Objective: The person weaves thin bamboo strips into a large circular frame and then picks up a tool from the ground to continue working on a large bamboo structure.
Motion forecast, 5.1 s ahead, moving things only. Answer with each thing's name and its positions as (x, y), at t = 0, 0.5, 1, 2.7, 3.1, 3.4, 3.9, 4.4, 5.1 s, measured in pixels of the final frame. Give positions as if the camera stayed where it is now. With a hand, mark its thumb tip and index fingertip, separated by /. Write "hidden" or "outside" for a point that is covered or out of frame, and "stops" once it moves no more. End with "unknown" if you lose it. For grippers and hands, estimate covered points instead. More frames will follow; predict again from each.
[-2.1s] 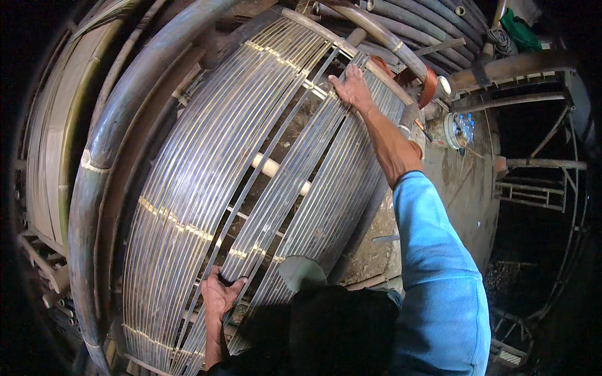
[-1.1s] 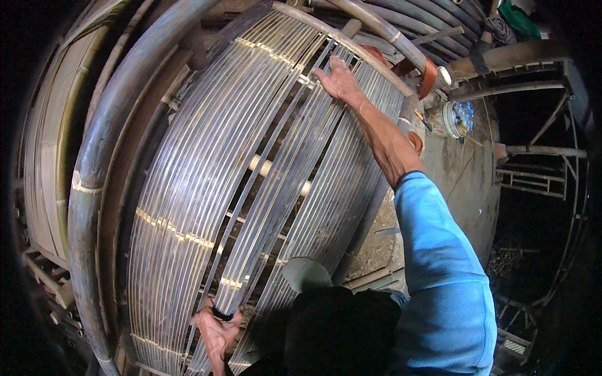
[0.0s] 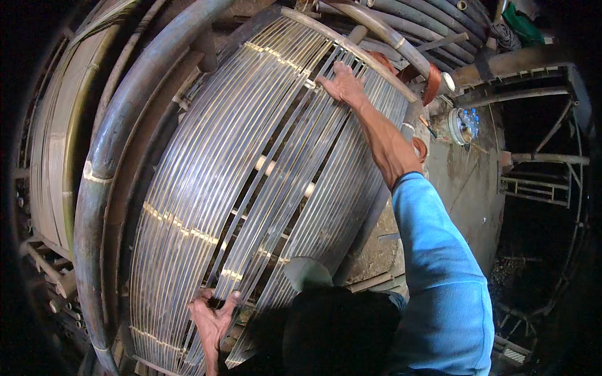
narrow bunch of thin bamboo strips: (288, 180) (288, 180) (287, 178) (293, 189) (255, 269) (232, 305) (254, 259) (294, 190) (283, 178)
left hand: (230, 294)/(213, 300) (224, 284)/(220, 296) (224, 282)/(221, 291) (243, 314)/(234, 313) (234, 326)/(223, 331) (223, 351)/(214, 363) (234, 317)/(214, 314) (243, 298)/(228, 297) (235, 320)/(230, 321)
right hand: (316, 79)/(338, 60) (316, 79)/(337, 62) (314, 81)/(333, 66) (336, 51)/(339, 60) (278, 202)/(275, 191) (261, 275)/(257, 255) (269, 218)/(269, 195) (334, 109)/(348, 106) (321, 102)/(331, 93)

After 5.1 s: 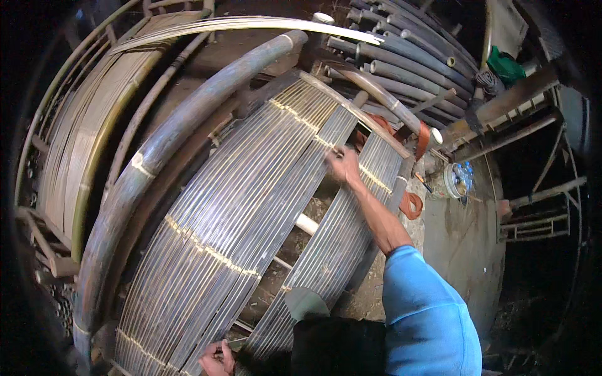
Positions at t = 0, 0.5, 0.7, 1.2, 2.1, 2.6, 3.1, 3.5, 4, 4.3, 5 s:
narrow bunch of thin bamboo strips: (284, 221) (198, 352) stops
wide bunch of thin bamboo strips: (331, 249) (331, 249) (331, 249) (331, 249) (331, 249) (331, 249) (273, 312) (283, 313) (278, 309) (262, 332) (286, 307)
left hand: (226, 342)/(220, 344) outside outside outside outside outside outside outside outside outside outside
right hand: (321, 156)/(330, 150) (164, 265)/(125, 258) (116, 254)/(72, 232) (120, 186)/(96, 167) (218, 347)/(196, 331) (258, 348)/(233, 319) (241, 373)/(229, 358) (245, 372)/(239, 359) (235, 371)/(226, 360) (207, 374)/(197, 363) (209, 367)/(201, 360)

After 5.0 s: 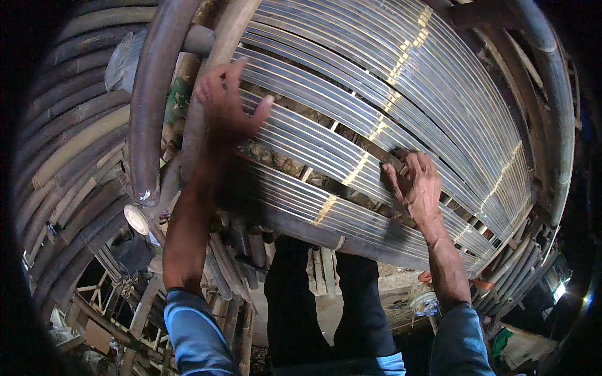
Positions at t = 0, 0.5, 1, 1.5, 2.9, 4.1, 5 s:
wide bunch of thin bamboo strips: (362, 193) (368, 187) (369, 188) (369, 190) (379, 192) (384, 193) (400, 201)
left hand: (273, 99)/(250, 57) (244, 109)/(205, 72) (250, 96)/(202, 82) (239, 128)/(205, 77) (286, 170)/(263, 130) (304, 187)/(290, 149) (306, 197)/(305, 175)
right hand: (390, 168)/(404, 159) (374, 176)/(390, 166) (391, 192)/(398, 182) (370, 197)/(379, 173) (352, 228)/(367, 209) (359, 239)/(375, 230) (377, 296)/(383, 288)

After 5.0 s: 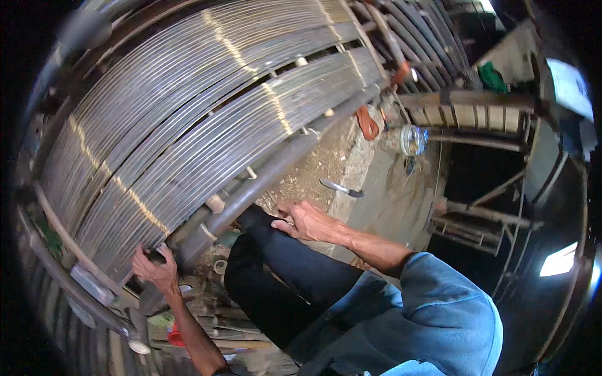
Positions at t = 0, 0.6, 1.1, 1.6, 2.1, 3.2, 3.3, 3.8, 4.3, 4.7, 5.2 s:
wide bunch of thin bamboo strips: (214, 155) (260, 118) (304, 94) (326, 89) (318, 77) (321, 80) (322, 76) (311, 85) stops
bundle of orange binding strips: (402, 73) (402, 73) (402, 73) (402, 73) (402, 73) (402, 73) (402, 73) (402, 73) (402, 73) (402, 73) (387, 89)
left hand: (158, 245)/(137, 241) (243, 160)/(229, 144) (312, 88)/(302, 66) (326, 84)/(316, 82) (317, 70)/(311, 68) (334, 78)/(331, 77) (340, 77)/(335, 74) (339, 110)/(328, 112) (346, 105)/(338, 104) (335, 92)/(329, 94) (355, 88)/(346, 87)
right hand: (276, 225)/(278, 213) (365, 204)/(367, 204) (368, 105)/(370, 101) (357, 63)/(363, 56) (342, 43)/(348, 34) (348, 60)/(353, 49) (351, 67)/(357, 56) (355, 80)/(362, 70) (365, 85)/(367, 73) (363, 84)/(370, 75) (390, 85)/(389, 90)

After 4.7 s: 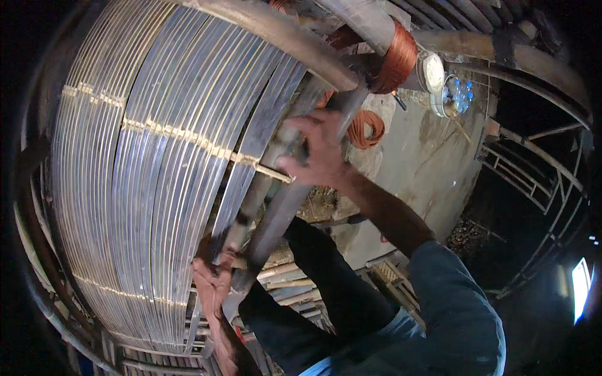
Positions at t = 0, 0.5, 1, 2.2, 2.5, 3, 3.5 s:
wide bunch of thin bamboo strips: (191, 211) (191, 241) stops
machete with dark handle: (339, 222) (339, 222) (339, 222) (337, 218) (354, 206) (347, 170) (309, 245)
bundle of orange binding strips: (396, 60) (372, 75) (309, 125) stops
left hand: (223, 246)/(219, 247) (229, 291)/(219, 278) (258, 315)/(253, 304) (238, 291)/(208, 284) (239, 290)/(207, 281) (246, 284)/(218, 275) (213, 300)/(204, 304)
right hand: (279, 156)/(291, 120) (366, 94)/(371, 91) (397, 172)/(399, 164) (359, 222)/(358, 208) (372, 220)/(374, 211) (356, 177)/(358, 166) (265, 205)/(268, 194)

